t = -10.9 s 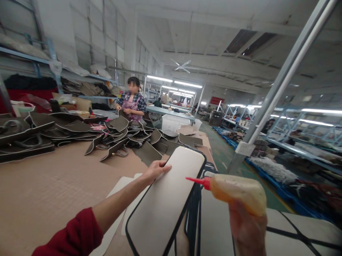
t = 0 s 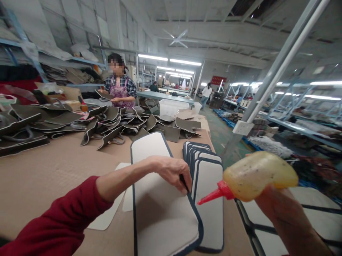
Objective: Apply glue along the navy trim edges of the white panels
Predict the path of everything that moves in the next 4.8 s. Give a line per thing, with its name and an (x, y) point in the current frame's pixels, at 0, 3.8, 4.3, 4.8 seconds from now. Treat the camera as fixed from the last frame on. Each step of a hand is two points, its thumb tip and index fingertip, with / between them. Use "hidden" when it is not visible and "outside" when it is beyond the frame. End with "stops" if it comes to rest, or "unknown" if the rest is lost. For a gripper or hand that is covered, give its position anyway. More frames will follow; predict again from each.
white panel with navy trim: (160, 196) (141, 182) (146, 180) (152, 188)
left hand: (184, 196)/(186, 199) (166, 159)/(163, 162) (167, 153)/(164, 156) (170, 155)/(166, 156)

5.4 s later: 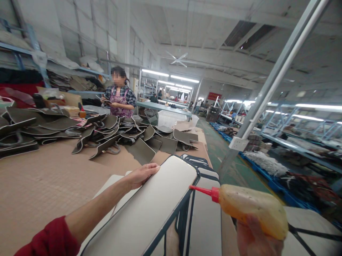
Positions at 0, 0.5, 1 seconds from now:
yellow glue squeeze bottle with red nozzle: (248, 206) (237, 208) (234, 213)
right hand: (247, 205)/(259, 200) (236, 206)/(248, 199) (237, 211)/(244, 197)

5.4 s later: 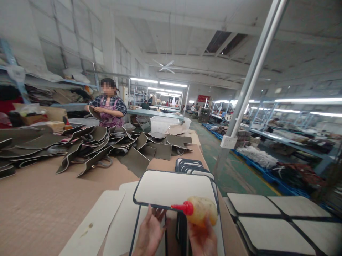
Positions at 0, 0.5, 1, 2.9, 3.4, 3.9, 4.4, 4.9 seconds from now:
yellow glue squeeze bottle with red nozzle: (199, 210) (217, 218) (241, 228) (248, 216) (250, 218) (253, 224) (245, 221) (242, 222)
white panel with navy trim: (174, 191) (173, 199) (152, 206) (135, 226) (132, 216) (140, 218) (144, 224) (146, 225)
left hand: (153, 204)/(157, 205) (169, 189)/(171, 172) (159, 187)/(162, 185) (143, 198)/(153, 198) (141, 196)/(153, 194) (147, 194)/(155, 194) (150, 198)/(157, 193) (152, 198)/(159, 196)

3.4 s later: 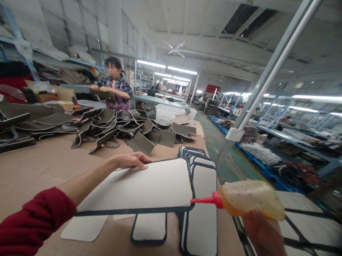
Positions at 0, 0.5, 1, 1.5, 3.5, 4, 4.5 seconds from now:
yellow glue squeeze bottle with red nozzle: (247, 199) (249, 205) (242, 202) (238, 203) hidden (234, 194) (200, 201)
white panel with navy trim: (140, 187) (146, 189) (149, 195) (151, 196) (165, 181) (162, 183) (166, 182)
left hand: (148, 171)/(158, 172) (153, 171)/(160, 173) (155, 175)/(161, 173) (157, 175)/(163, 175) (169, 163)/(166, 163) (166, 160)/(164, 161) (170, 164)/(171, 162)
right hand: (251, 203)/(251, 184) (248, 207)/(264, 195) (239, 206)/(255, 196) (234, 204)/(249, 198) unknown

